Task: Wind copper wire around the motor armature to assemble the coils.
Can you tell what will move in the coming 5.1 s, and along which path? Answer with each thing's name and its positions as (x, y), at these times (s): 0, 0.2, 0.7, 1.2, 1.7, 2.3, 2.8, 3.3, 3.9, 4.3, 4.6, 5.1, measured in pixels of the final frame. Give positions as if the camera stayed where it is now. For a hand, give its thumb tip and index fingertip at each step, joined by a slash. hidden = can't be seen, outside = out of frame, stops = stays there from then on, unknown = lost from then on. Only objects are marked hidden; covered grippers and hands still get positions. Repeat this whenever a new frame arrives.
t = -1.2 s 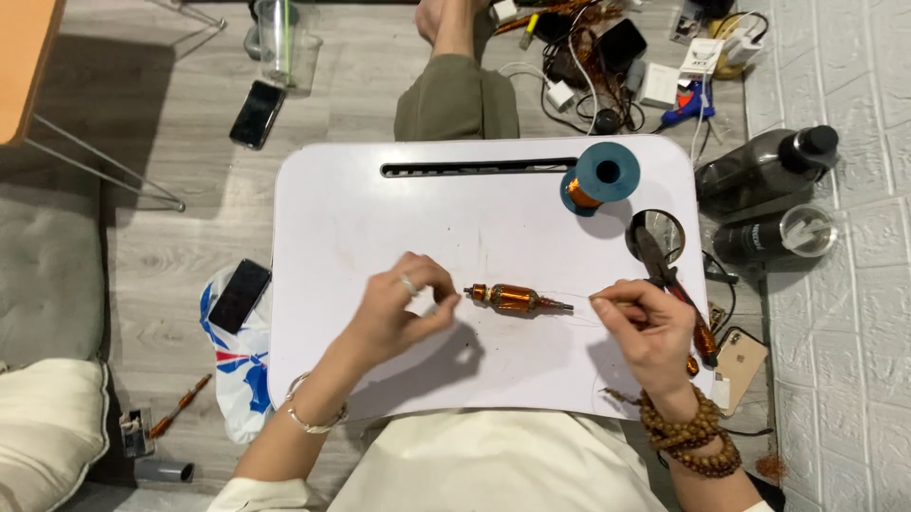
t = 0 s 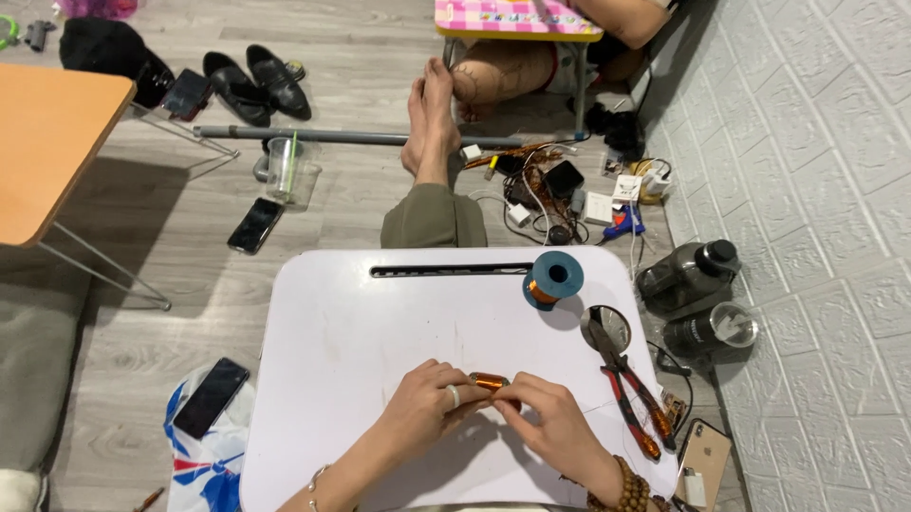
thin copper wire strand: (492, 400) (491, 404) (499, 406) (494, 405) (492, 405) (514, 404) (502, 407) (514, 407) (509, 423) (514, 421) (510, 427) (519, 418)
left hand: (487, 403)/(492, 391) (488, 410)/(489, 399) (483, 411)/(479, 410) (490, 416)/(494, 403) (474, 408)/(472, 406) (461, 389)/(459, 387) (494, 404)/(492, 385) (483, 415)/(487, 409) (492, 427)/(488, 423) (480, 415)/(481, 391) (476, 418)/(478, 383) (475, 406)/(476, 384)
right hand: (495, 405)/(487, 400) (494, 407)/(487, 406) (511, 406)/(506, 408) (498, 409)/(493, 409) (499, 412)/(493, 411) (527, 404)/(523, 406) (506, 413)/(500, 409) (527, 410)/(524, 414) (511, 442)/(505, 416) (521, 428)/(516, 426) (512, 430)/(507, 427) (527, 421)/(523, 420)

